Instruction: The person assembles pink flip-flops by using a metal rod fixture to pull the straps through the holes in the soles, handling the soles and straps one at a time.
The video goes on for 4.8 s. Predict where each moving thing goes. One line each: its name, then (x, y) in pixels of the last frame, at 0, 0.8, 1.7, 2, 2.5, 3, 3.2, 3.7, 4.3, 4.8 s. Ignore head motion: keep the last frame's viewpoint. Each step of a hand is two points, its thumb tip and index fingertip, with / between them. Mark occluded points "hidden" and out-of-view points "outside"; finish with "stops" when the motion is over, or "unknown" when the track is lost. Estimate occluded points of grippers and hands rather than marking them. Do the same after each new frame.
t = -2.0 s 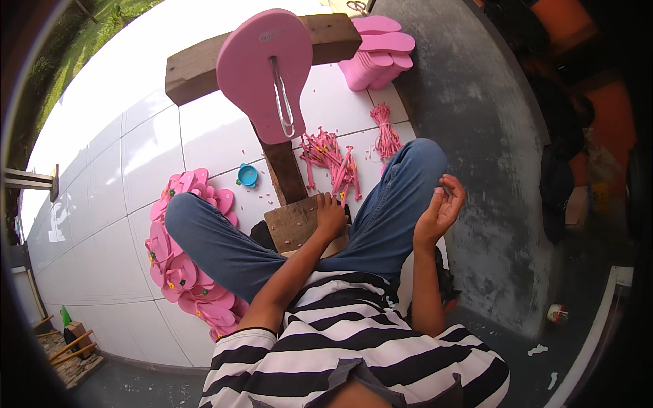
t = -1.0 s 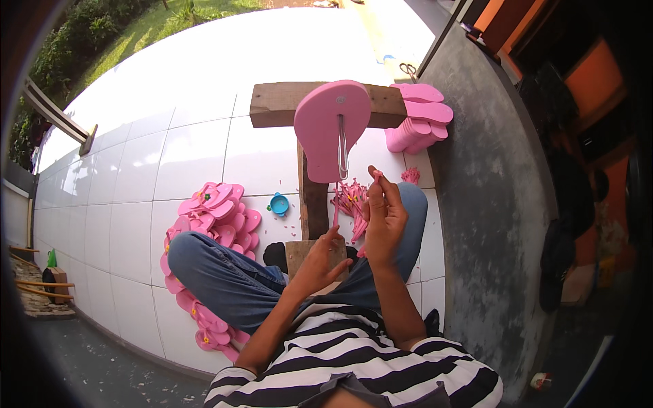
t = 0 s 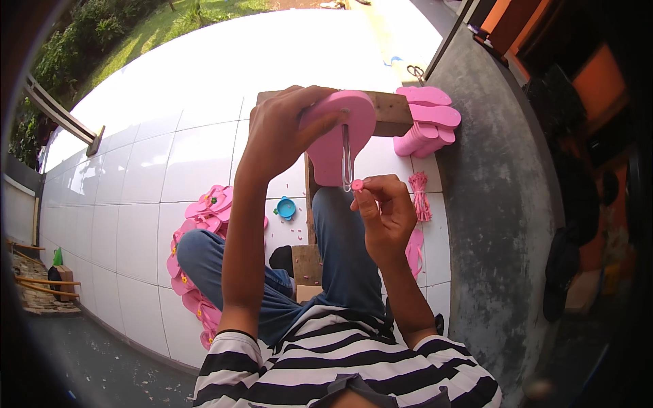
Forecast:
pink flip-flop sole: (337, 135) (339, 134) (347, 168) (345, 185) (352, 192) (348, 187) (356, 188) (355, 192) (332, 262) (331, 238)
pink strap with yellow flower: (358, 188) (353, 180) hidden hidden hidden hidden hidden hidden (345, 292) (342, 282)
left hand: (340, 115)/(330, 101) (345, 119)/(340, 99) (345, 158)/(342, 140) (341, 170)/(339, 154) (343, 180)/(337, 163) (342, 165)/(349, 157) (346, 155)/(354, 154) (364, 179)/(358, 171) (343, 235)/(338, 227) (331, 239)/(319, 225)
right hand: (358, 193)/(363, 185) (363, 183)/(364, 173) (353, 170)/(360, 142) (345, 177)/(358, 156) (343, 197)/(363, 168) (331, 182)/(332, 145) (339, 170)/(338, 139) (337, 192)/(344, 156) (342, 266)/(367, 244) (345, 255)/(321, 261)

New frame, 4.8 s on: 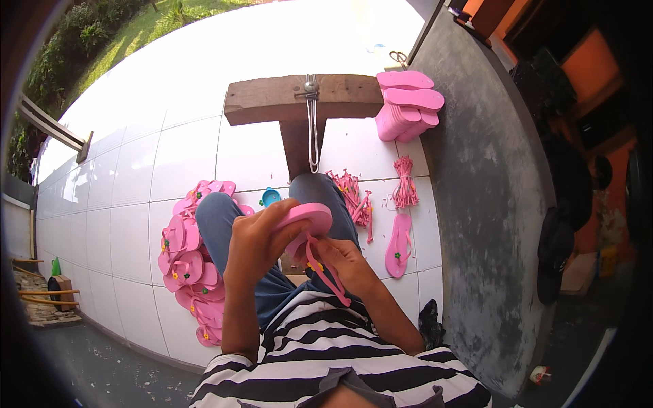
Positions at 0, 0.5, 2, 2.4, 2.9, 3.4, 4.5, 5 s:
pink flip-flop sole: (304, 224) (369, 208) (327, 116) stops
pink strap with yellow flower: (320, 269) (323, 225) (319, 198) (320, 198) (323, 200) (327, 204) (312, 191) (307, 188)
left hand: (304, 226)/(292, 212) (297, 217)/(290, 194) (308, 100)/(289, 110) (321, 213)/(320, 212) (317, 237)/(314, 222) (293, 239)/(289, 228) (288, 174)/(274, 160) (323, 96)/(314, 85)
right hand: (322, 242)/(299, 249) (349, 214)/(363, 194) (323, 120)/(381, 90) (320, 228)/(322, 223) (342, 241)/(338, 236) (358, 237)/(357, 227) (339, 191)/(340, 183) (321, 184)/(325, 174)

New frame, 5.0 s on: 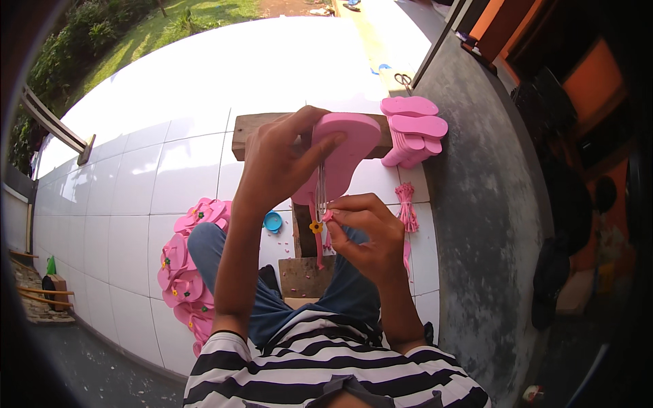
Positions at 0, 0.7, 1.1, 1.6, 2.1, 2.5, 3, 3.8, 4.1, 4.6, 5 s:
pink flip-flop sole: (338, 155) (335, 156) (338, 154) (337, 184) (344, 192) (349, 327) (313, 261) (316, 236) (310, 228) (314, 141) (309, 155)
pink strap with yellow flower: (316, 227) (324, 238) (327, 234) (336, 234) (317, 260) (337, 355) (321, 324) (311, 295) (307, 283) (296, 246) (292, 267)
left hand: (336, 136)/(327, 123) (334, 134)/(320, 125) (335, 134)/(322, 123) (322, 183)/(319, 165) (327, 179)/(343, 166) (345, 332)/(347, 310) (315, 242)/(308, 226) (332, 275)/(308, 250) (327, 268)/(299, 235) (326, 150)/(289, 112) (295, 204)/(281, 181)
right hand: (330, 223)/(335, 215) (331, 228)/(332, 217) (334, 213)/(335, 205) (363, 204)/(380, 182) (326, 196)/(324, 157) (334, 329)/(339, 292) (310, 273)/(318, 268) (338, 239)/(343, 224) (337, 234)/(351, 220) (333, 172)/(338, 166) (312, 208)/(326, 198)

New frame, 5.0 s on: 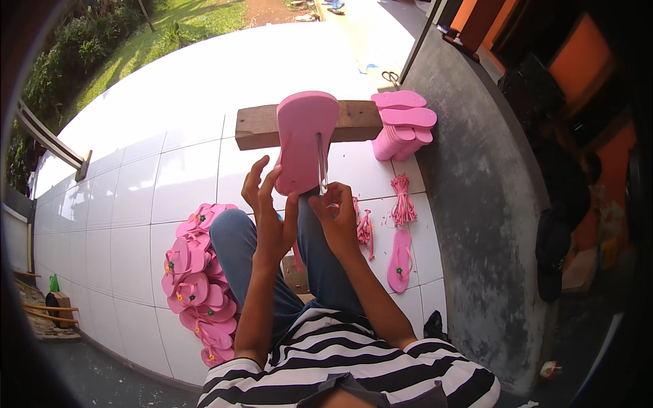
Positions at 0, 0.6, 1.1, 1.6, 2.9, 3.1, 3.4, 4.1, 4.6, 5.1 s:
pink flip-flop sole: (305, 141) (305, 141) (305, 141) (305, 141) (308, 162) (312, 167) (310, 186) (301, 271) (307, 227) (338, 229)
pink strap with yellow flower: (297, 253) (292, 218) (299, 215) (339, 224) (319, 200) (331, 219) (331, 260) (328, 305) (323, 209) (354, 206)
left hand: (295, 192)/(281, 171) outside (318, 301)/(328, 296) (344, 235)/(344, 229) (306, 145)/(306, 143) (304, 148)/(306, 144) (300, 161)/(303, 161) (298, 243)/(290, 234) (270, 258)/(270, 244) (305, 258)/(304, 241)
right hand: (312, 199)/(323, 189) (289, 260)/(281, 262) (318, 257)/(314, 251) (363, 217)/(366, 209) (336, 177)/(328, 202) (346, 163)/(339, 147) (335, 166)/(317, 152) (315, 270)/(320, 235) (391, 265)/(418, 255) (385, 274)/(402, 272)

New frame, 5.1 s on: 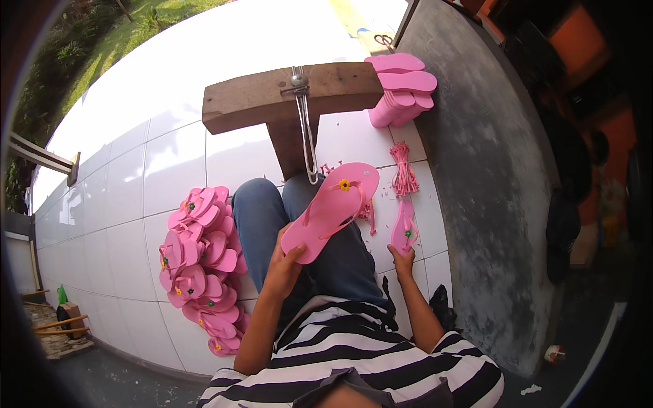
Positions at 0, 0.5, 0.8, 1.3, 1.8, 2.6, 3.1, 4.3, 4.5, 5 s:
pink flip-flop sole: (329, 211) (316, 205) (322, 215) (251, 231) (190, 230) (166, 260) stops
pink strap with yellow flower: (344, 187) (324, 196) (327, 211) (254, 233) (187, 222) (157, 265) stops
pink flip-flop with green flower: (404, 226) (341, 266) (321, 250) (269, 240) (223, 231) (180, 252) stops
pink flip-flop sole: (396, 63) (396, 63) (396, 63) (396, 63) (396, 63) (396, 63) (396, 63) (381, 58) (407, 78) (311, 235)
left hand: (297, 245)/(295, 224) (320, 260)/(298, 235) (326, 282)/(314, 250) (294, 285)/(268, 253) (221, 258)/(213, 247) (203, 259)/(199, 252) (236, 64)/(232, 84) (249, 72)/(247, 90) (236, 75)/(232, 80) (305, 235)/(270, 187)
right hand: (384, 247)/(402, 243) (359, 311)/(389, 270) (328, 289)/(356, 238) (291, 288)/(309, 234) (280, 284)/(280, 236) (299, 259)/(288, 251) (329, 198)/(329, 213) (394, 52)/(396, 47) (429, 106)/(428, 92) (326, 312)/(326, 312)

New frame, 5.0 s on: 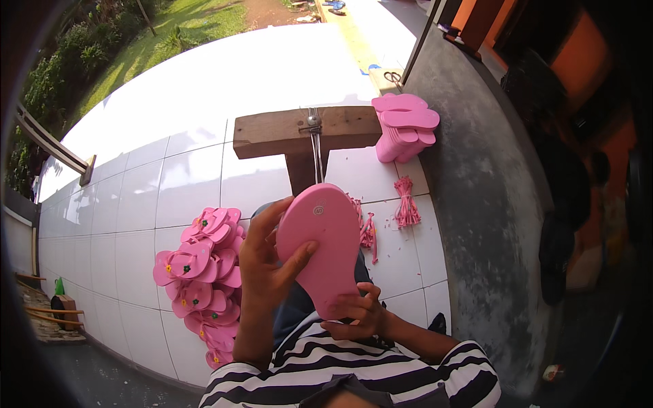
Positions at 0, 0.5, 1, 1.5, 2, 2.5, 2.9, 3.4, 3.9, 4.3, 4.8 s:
pink flip-flop sole: (321, 248) (321, 197) (316, 181) (305, 141) (315, 141) (314, 150) (309, 153) (308, 146) stops
pink flip-flop sole: (411, 118) (411, 118) (411, 118) (411, 118) (411, 118) (402, 107) (420, 127) (310, 239) (318, 222) (319, 200) (319, 175)
left hand: (317, 246)/(292, 203) (323, 240)/(305, 227) (324, 216)/(301, 195) (309, 144)/(277, 110) (318, 107)/(299, 108) (316, 107)/(294, 117) (294, 103)/(284, 105) (306, 240)/(283, 177) (320, 250)/(313, 236) (311, 230)/(300, 212) (318, 207)/(300, 190)
right hand: (328, 325)/(328, 322) (339, 234)/(347, 216) (340, 219)/(350, 194) (336, 160)/(356, 170) (390, 139)/(399, 138) (396, 127)/(396, 117) (459, 162)/(466, 153) (335, 324)/(326, 325) (329, 250)/(339, 224) (338, 232)/(338, 216) (334, 215)/(349, 184)

